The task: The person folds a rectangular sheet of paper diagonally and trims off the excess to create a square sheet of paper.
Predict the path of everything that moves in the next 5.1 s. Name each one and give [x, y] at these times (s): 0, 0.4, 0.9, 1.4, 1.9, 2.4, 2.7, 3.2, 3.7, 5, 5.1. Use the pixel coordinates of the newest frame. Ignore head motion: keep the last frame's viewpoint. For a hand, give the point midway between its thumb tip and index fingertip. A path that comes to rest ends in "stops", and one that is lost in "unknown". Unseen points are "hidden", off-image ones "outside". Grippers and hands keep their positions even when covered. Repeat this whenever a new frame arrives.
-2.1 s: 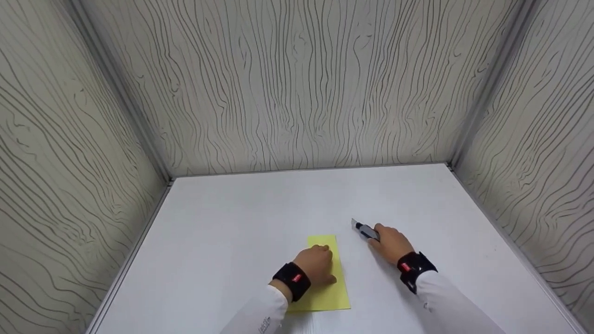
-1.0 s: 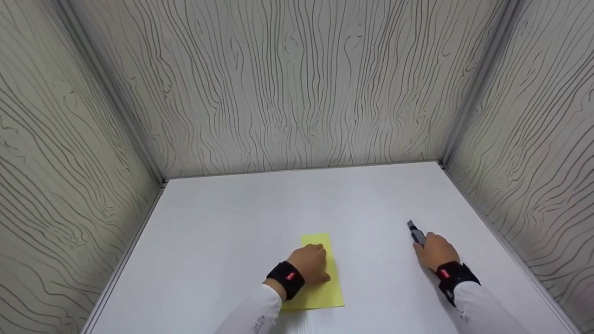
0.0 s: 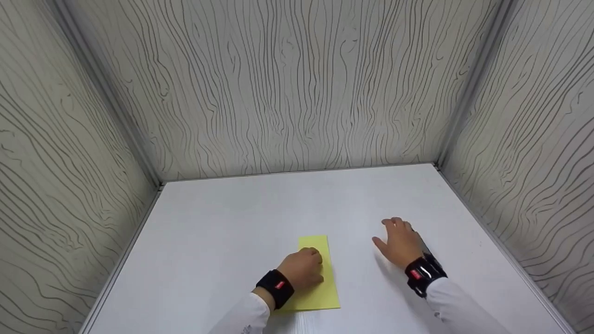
large yellow paper sheet: [295, 301] [295, 301] [296, 297] hidden hidden hidden hidden [313, 258] [310, 256] [314, 253] [314, 253]
narrow yellow paper strip: [321, 271] [321, 271] [318, 265] [318, 256] [316, 253] [317, 253] [317, 254] [341, 247] [359, 243] [366, 246] [366, 246]
left hand: [326, 279] [314, 286] [307, 288] [309, 282] [310, 283] [310, 284] [311, 284] [308, 288] [304, 284] [308, 277] [308, 277]
right hand: [386, 238] [357, 254] [327, 281] [319, 285] [320, 279] [322, 280] [325, 285] [342, 275] [361, 269] [349, 264] [344, 266]

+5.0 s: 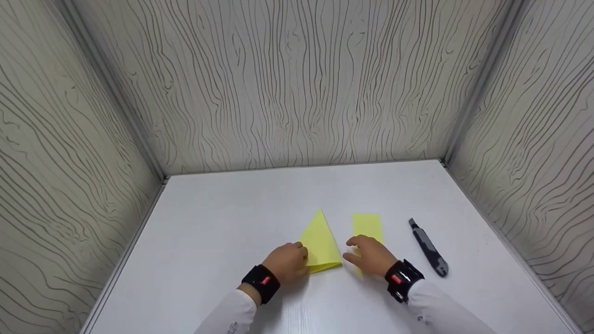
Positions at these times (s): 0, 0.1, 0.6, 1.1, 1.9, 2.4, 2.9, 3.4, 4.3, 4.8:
large yellow paper sheet: [317, 249] [317, 249] [321, 245] [324, 245] [329, 242] [325, 233] [324, 240] [327, 243] [318, 252] [316, 252]
left hand: [311, 273] [312, 273] [318, 270] [317, 261] [326, 264] [307, 241] [311, 246] [320, 246] [293, 245] [303, 254]
right hand: [352, 260] [348, 262] [344, 262] [349, 259] [344, 249] [346, 240] [347, 243] [343, 248] [352, 263] [354, 268]

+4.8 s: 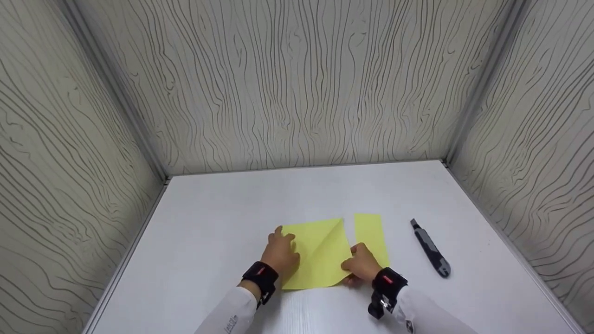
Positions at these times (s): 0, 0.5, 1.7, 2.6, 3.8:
left hand: [304, 254] [316, 271] [320, 266] [321, 266] [296, 292]
right hand: [355, 268] [363, 259] [360, 254] [324, 262] [340, 239]

